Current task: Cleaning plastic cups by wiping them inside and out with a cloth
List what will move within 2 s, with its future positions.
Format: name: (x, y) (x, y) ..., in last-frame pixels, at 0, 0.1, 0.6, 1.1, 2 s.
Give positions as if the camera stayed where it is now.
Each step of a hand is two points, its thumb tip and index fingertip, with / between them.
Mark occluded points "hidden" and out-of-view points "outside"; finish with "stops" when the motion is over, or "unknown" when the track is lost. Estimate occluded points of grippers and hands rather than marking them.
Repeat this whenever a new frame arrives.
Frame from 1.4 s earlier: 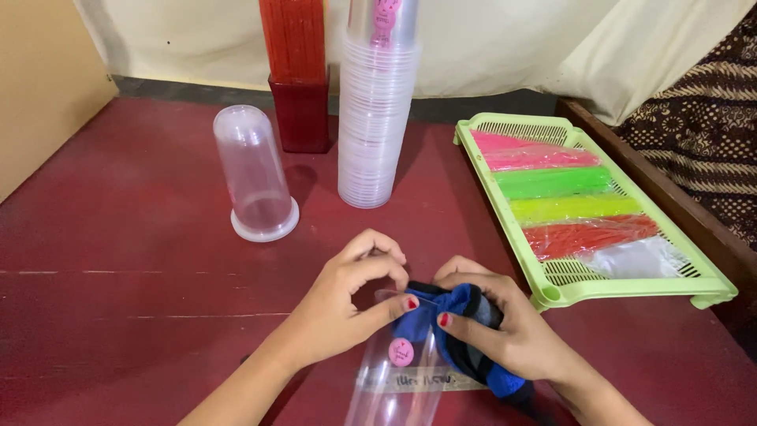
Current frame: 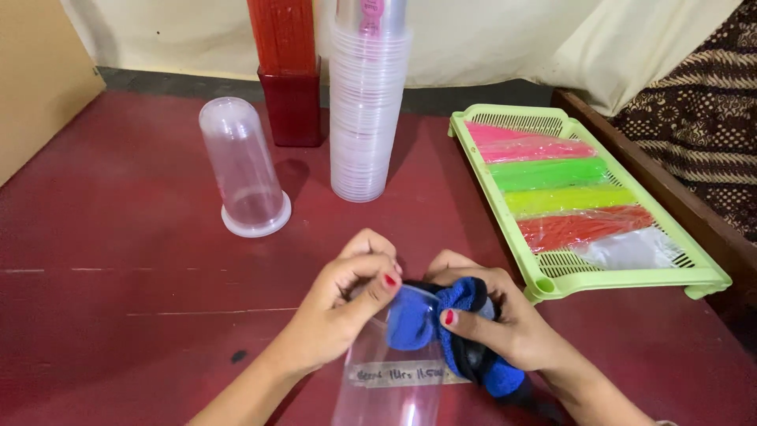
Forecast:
clear plastic cup with round sticker: (393, 361) (381, 354) (397, 364) (368, 346) (350, 342)
blue and black cloth: (461, 329) (457, 323) (464, 334) (452, 322) (446, 318)
left hand: (398, 276)/(396, 297) (382, 259)/(391, 281) (397, 285)/(378, 318) (365, 247)/(361, 273) (359, 245)/(365, 251)
right hand: (441, 314)/(429, 314) (442, 308)/(428, 306) (438, 318)/(446, 322) (438, 297)/(431, 306) (436, 287)/(430, 296)

